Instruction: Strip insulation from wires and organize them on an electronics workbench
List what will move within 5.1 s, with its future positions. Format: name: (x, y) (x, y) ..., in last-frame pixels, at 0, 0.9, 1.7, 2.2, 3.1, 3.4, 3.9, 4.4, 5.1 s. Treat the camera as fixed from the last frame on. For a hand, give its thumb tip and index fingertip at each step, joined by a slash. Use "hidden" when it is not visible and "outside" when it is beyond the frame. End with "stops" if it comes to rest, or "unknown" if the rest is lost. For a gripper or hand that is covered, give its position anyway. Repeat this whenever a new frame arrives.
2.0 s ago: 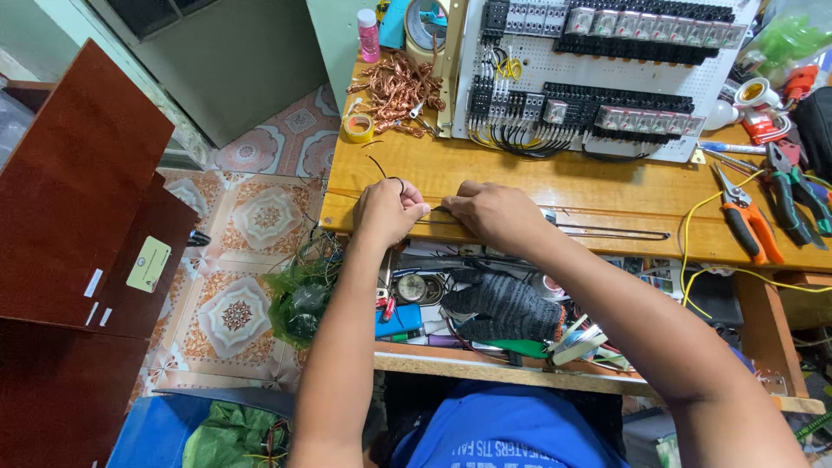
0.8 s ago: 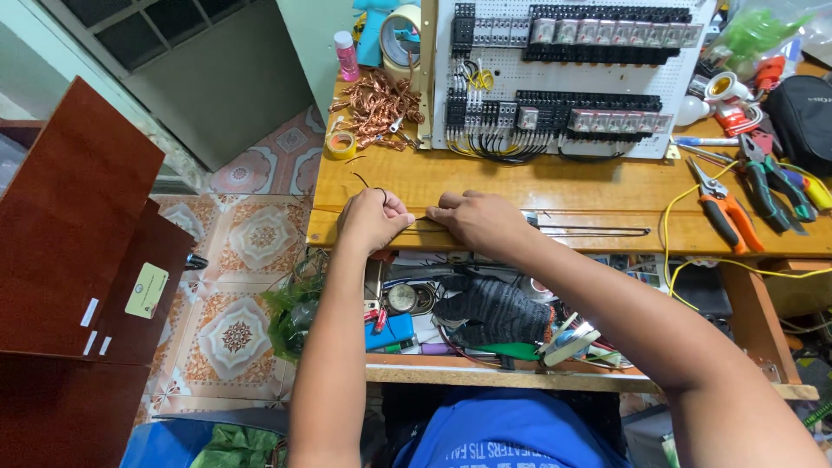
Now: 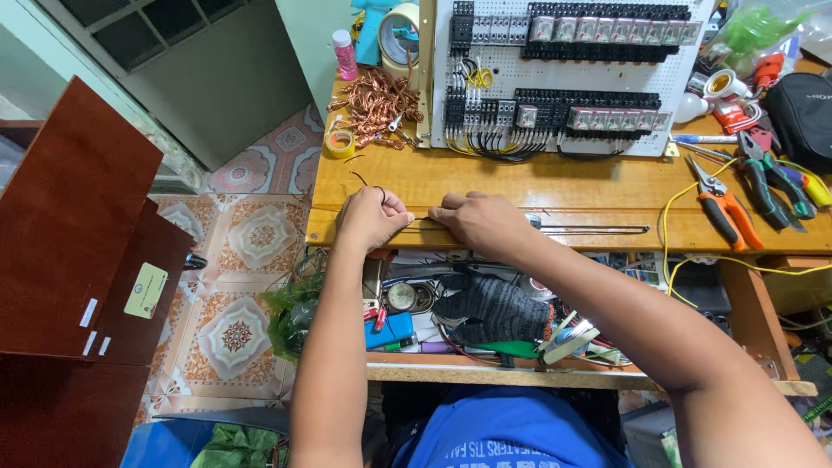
white utility knife: (497, 218) (500, 221) (502, 218) (501, 219) (510, 226) (505, 222) (504, 222) (505, 225) (513, 226)
right hand: (451, 221)/(437, 219) (455, 223)/(441, 221) (447, 220)/(447, 225) (447, 224)/(447, 224) (462, 224)/(449, 218) (450, 222)/(453, 224) (450, 226)/(452, 227) (457, 223)/(448, 222) (468, 225)/(454, 222)

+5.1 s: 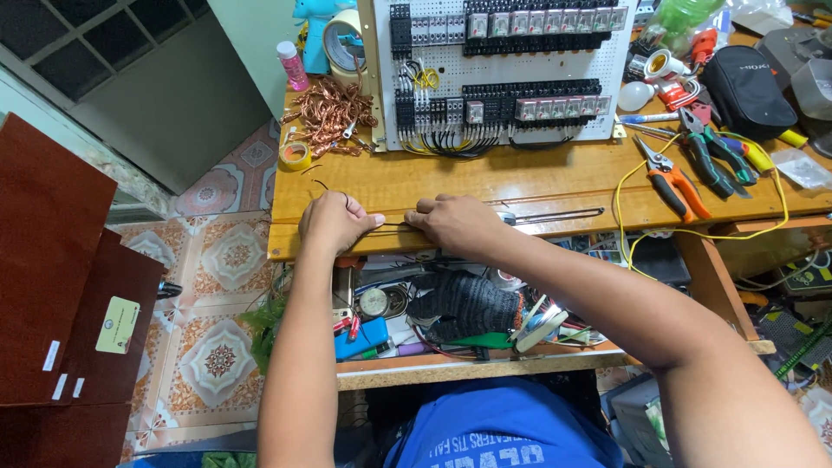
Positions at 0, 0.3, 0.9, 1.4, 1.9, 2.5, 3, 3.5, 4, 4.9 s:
thin black wire: (394, 224) (396, 224) (398, 224) (401, 224) (400, 226) (401, 225) (401, 225) (400, 226) (402, 225) (373, 224)
white utility knife: (473, 221) (478, 220) (484, 219) (489, 218) (486, 218) (490, 218) (486, 219) (486, 219) (487, 219) (471, 192)
right hand: (429, 224)/(415, 222) (432, 224)/(413, 219) (438, 222)/(420, 220) (445, 222)/(430, 220) (435, 225)/(429, 223) (433, 224)/(434, 225) (435, 225)/(434, 224) (435, 224)/(432, 224) (436, 223)/(431, 222) (368, 204)/(356, 199)

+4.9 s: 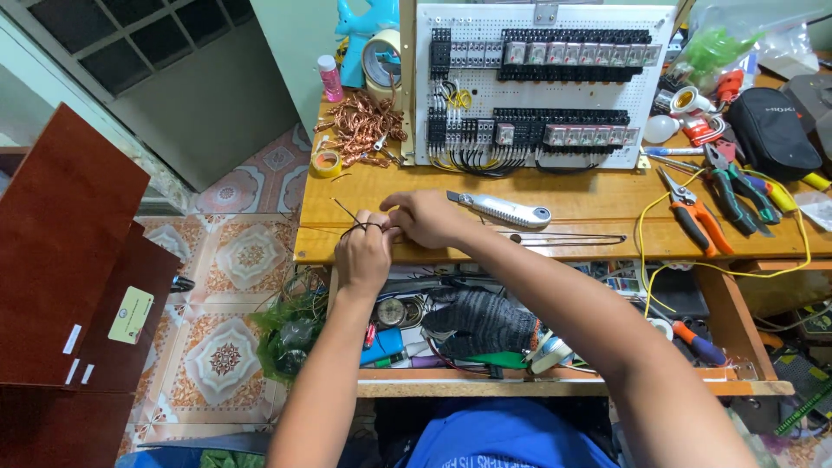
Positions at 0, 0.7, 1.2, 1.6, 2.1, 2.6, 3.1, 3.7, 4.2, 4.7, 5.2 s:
thin black wire: (398, 234) (401, 225) (431, 245) (439, 245) (437, 243) (448, 241) (434, 243) (450, 236) (453, 233) (454, 238) (445, 234)
left hand: (397, 228)/(386, 226) (400, 228)/(379, 216) (404, 226)/(386, 235) (403, 226)/(387, 235) (416, 249)/(398, 226) (436, 232)/(445, 225) (369, 198)/(383, 169) (443, 246)/(425, 244) (427, 234)/(425, 224) (427, 234)/(421, 231) (431, 233)/(429, 227)
right hand: (395, 214)/(383, 208) (400, 197)/(395, 182) (478, 185)/(474, 181) (491, 202)/(484, 200) (479, 212)/(476, 193) (463, 251)/(455, 246) (458, 250)/(454, 252) (468, 232)/(466, 224) (496, 215)/(495, 190) (501, 207)/(493, 186) (484, 225)/(476, 206)

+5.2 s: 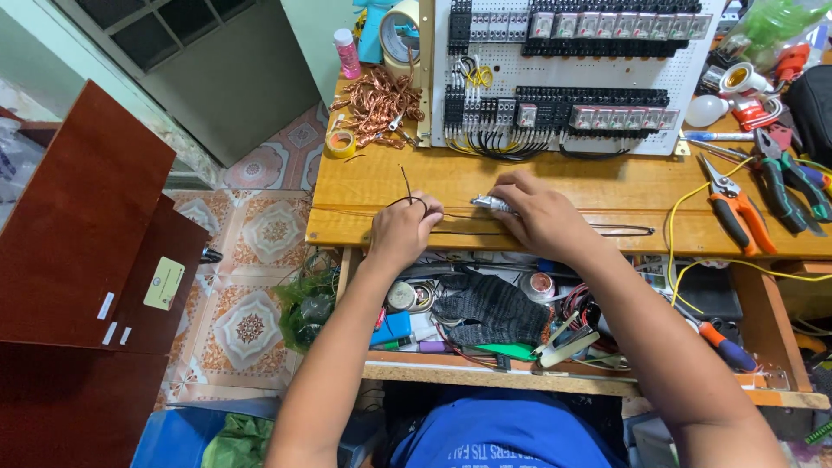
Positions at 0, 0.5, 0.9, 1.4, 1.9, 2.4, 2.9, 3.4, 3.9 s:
white utility knife: (502, 205) (500, 216) (516, 221) (519, 221) (525, 220) stops
left hand: (440, 217)/(439, 211) (439, 217)/(440, 223) (428, 219)/(440, 223) (425, 219)/(439, 223) stops
right hand: (496, 212)/(489, 191) (485, 225)/(486, 213) (475, 224)/(471, 224) stops

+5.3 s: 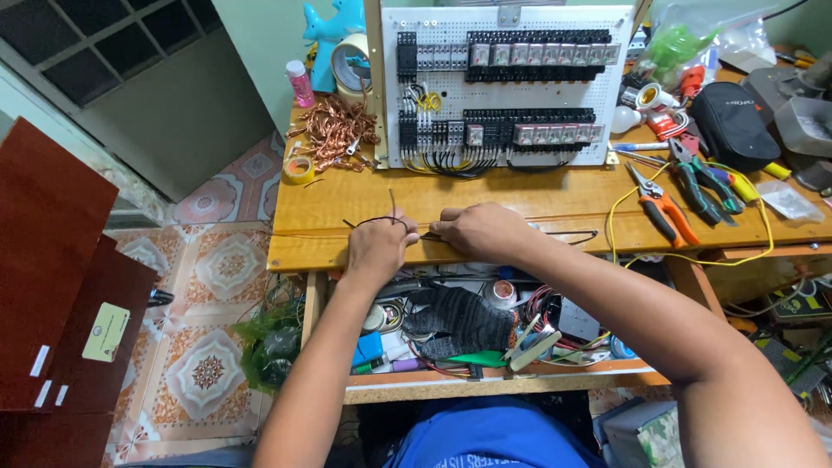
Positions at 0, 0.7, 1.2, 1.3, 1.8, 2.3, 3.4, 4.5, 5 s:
white utility knife: (494, 230) (495, 234) (495, 232) (495, 232) (492, 233) (492, 233) (473, 196) stops
left hand: (416, 235)/(415, 233) (409, 231)/(408, 235) (407, 231)/(408, 236) (408, 230)/(407, 236) (408, 231)/(406, 238) (409, 233)/(404, 238) (401, 232)/(404, 234) (408, 230)/(399, 216) (407, 233)/(398, 227)
right hand: (446, 237)/(446, 237) (451, 238)/(442, 238) (451, 237)/(442, 235) (451, 237)/(442, 234) (449, 239)/(436, 234) (448, 239)/(442, 238) (434, 206)/(430, 190) (428, 188)/(425, 173) (448, 194)/(446, 181)

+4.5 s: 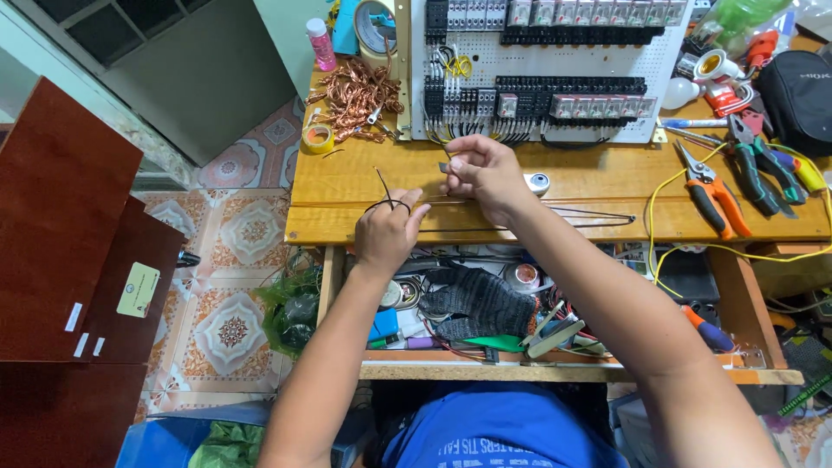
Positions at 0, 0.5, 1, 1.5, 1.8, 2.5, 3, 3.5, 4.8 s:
thin black wire: (445, 203) (444, 205) (448, 206) (476, 229) (459, 230) (459, 226) (464, 217) stops
left hand: (428, 208)/(419, 192) (426, 210)/(418, 204) (424, 213)/(415, 208) (424, 210)/(416, 208) (422, 211)/(415, 209) (422, 210)/(416, 209) (418, 203)/(414, 202) stops
right hand: (451, 163)/(449, 147) (472, 171)/(470, 157) (488, 174)/(486, 160) (658, 155)/(655, 147) (519, 140)/(514, 120) (386, 7)/outside unknown

